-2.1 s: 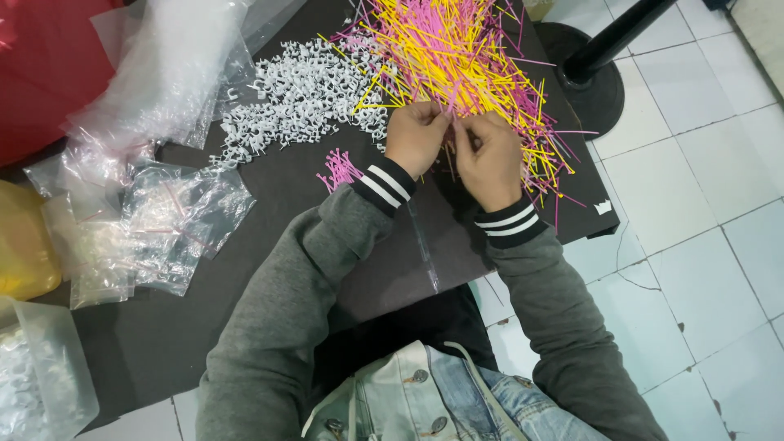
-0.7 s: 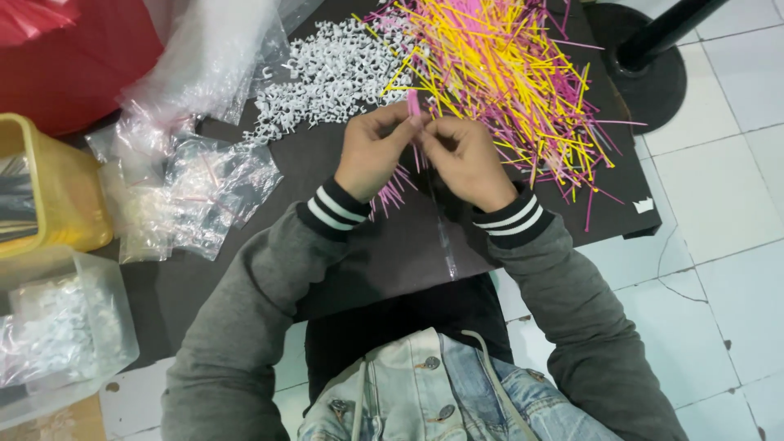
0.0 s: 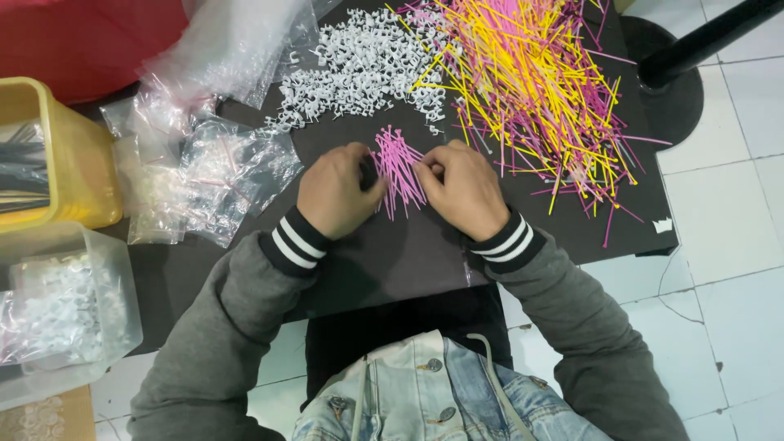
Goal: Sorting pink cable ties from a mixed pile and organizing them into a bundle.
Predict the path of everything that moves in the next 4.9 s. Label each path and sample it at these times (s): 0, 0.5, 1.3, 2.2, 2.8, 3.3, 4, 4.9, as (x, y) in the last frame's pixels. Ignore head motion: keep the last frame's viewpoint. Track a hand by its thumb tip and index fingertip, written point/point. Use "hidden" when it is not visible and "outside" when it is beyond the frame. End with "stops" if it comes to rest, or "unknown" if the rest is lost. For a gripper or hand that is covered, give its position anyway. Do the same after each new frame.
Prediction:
sorted bundle of pink cable ties: (397, 172) (391, 169) (405, 156) stops
small bunch of pink cable ties: hidden hidden hidden (487, 93) (484, 95) (486, 94) (480, 97) (498, 112)
left hand: (387, 181)/(367, 157) (406, 215)/(367, 148) (425, 165)/(413, 138) (489, 84)/(494, 97) (484, 82)/(492, 98) (488, 80)/(493, 106) (478, 92)/(481, 99) (502, 93)/(501, 92)
right hand: (421, 166)/(424, 167) (409, 178)/(412, 170) (509, 145)/(512, 145) (528, 127)/(528, 121) (525, 114)/(525, 93) (512, 104)/(520, 94) (534, 96)/(533, 97) (502, 119)/(500, 123)

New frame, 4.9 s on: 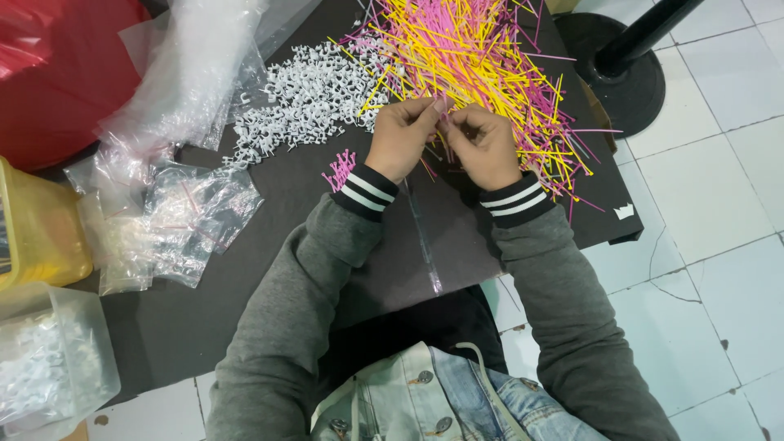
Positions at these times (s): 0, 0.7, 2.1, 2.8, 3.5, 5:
left hand: (445, 102)/(446, 100) (428, 103)/(433, 99) (335, 138)/(338, 137) (349, 141)/(354, 140) (350, 141)/(355, 145) (410, 86)/(421, 95)
right hand: (446, 127)/(445, 130) (460, 111)/(460, 104) (390, 162)/(391, 164) (479, 125)/(477, 117) (488, 99)/(490, 101) (447, 129)/(464, 111)

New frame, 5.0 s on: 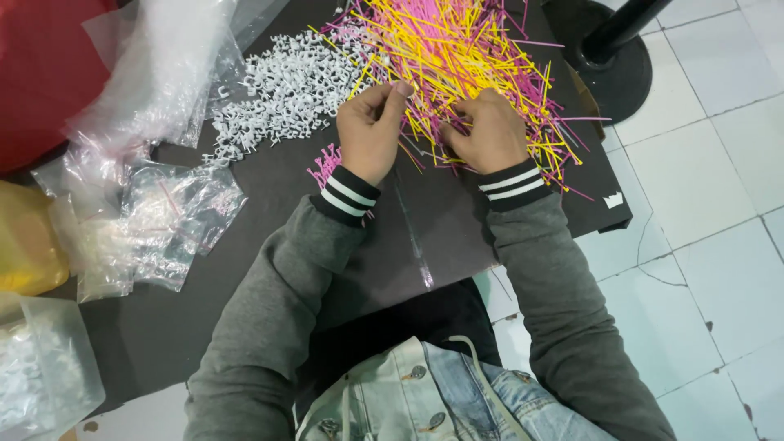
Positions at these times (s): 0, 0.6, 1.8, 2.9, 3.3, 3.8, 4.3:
small bunch of pink cable ties: (404, 96) (406, 96) (434, 118) (402, 106) stops
left hand: (404, 85)/(414, 93) (410, 86)/(416, 105) (439, 107)/(451, 119) (401, 91)/(417, 100) (399, 91)/(415, 101) stops
right hand: (441, 126)/(459, 107) (444, 101)/(450, 104) (442, 105)/(439, 103) (449, 124)/(451, 121) (431, 131)/(445, 131) (450, 123)/(456, 123) (470, 110)/(475, 107)

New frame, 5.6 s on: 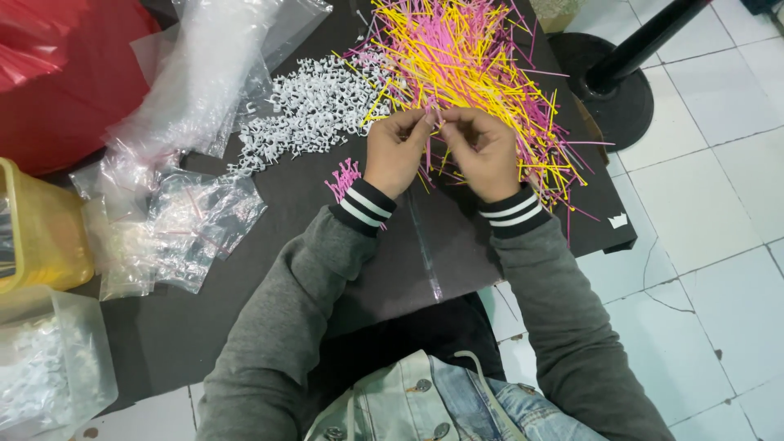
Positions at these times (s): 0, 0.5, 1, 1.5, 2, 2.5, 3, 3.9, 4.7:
small bunch of pink cable ties: hidden hidden hidden hidden hidden hidden hidden (459, 147) (422, 139)
left hand: (430, 116)/(435, 113) (439, 125)/(447, 128) (428, 120)/(433, 120) (328, 181)/(325, 175) (351, 181)/(352, 171) (386, 185)/(390, 179) (426, 176)/(431, 172) (459, 144)/(463, 157) (417, 130)/(428, 129)
right hand: (441, 126)/(441, 114) (464, 118)/(462, 80) (421, 154)/(424, 161) (371, 196)/(371, 194) (465, 179)/(457, 168) (459, 177)/(456, 165) (464, 166)/(461, 159) (484, 146)/(482, 139) (462, 151)/(467, 148)

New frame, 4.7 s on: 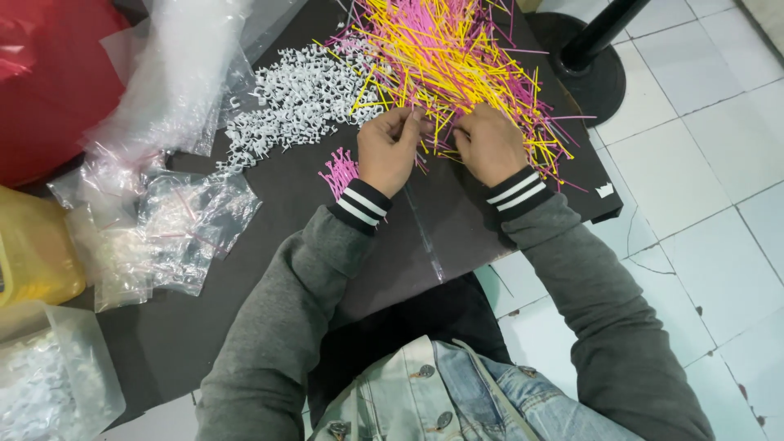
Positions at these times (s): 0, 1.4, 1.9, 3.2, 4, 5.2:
small bunch of pink cable ties: (418, 123) (417, 110) (426, 112) (432, 114) (394, 91) (419, 113)
left hand: (413, 114)/(423, 113) (411, 99)/(419, 98) (420, 103)/(429, 100) (423, 97)/(428, 98) (382, 69)/(396, 77) (412, 94)/(417, 99)
right hand: (454, 134)/(459, 130) (484, 90)/(481, 87) (494, 89)/(488, 79) (456, 110)/(449, 99) (449, 123)/(451, 130) (466, 102)/(461, 92)

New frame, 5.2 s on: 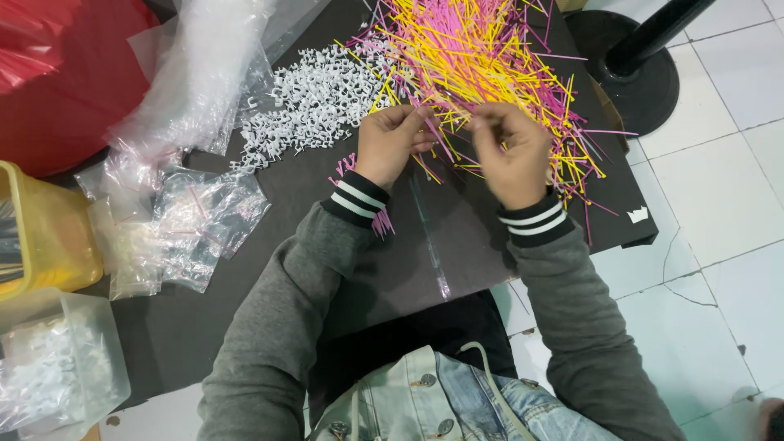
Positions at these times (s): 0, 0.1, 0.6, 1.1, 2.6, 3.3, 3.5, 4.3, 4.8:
small bunch of pink cable ties: (432, 126) (433, 124) (422, 124) (423, 126) (423, 124) (455, 125) (465, 139) (458, 154) (461, 146)
left hand: (425, 106)/(432, 111) (421, 105)/(428, 110) (420, 104)/(428, 107) (420, 104)/(428, 106) (423, 102)/(432, 105) (452, 124)/(459, 126) (474, 133)/(471, 152) (469, 134)/(476, 140) (471, 137)/(473, 146)
right hand: (480, 119)/(474, 108) (459, 135)/(454, 128) (496, 139)/(495, 132) (514, 179)/(514, 171) (512, 175)/(508, 173) (509, 164)/(516, 166) (496, 138)/(497, 136) (476, 123)/(468, 79) (482, 109)/(477, 83)

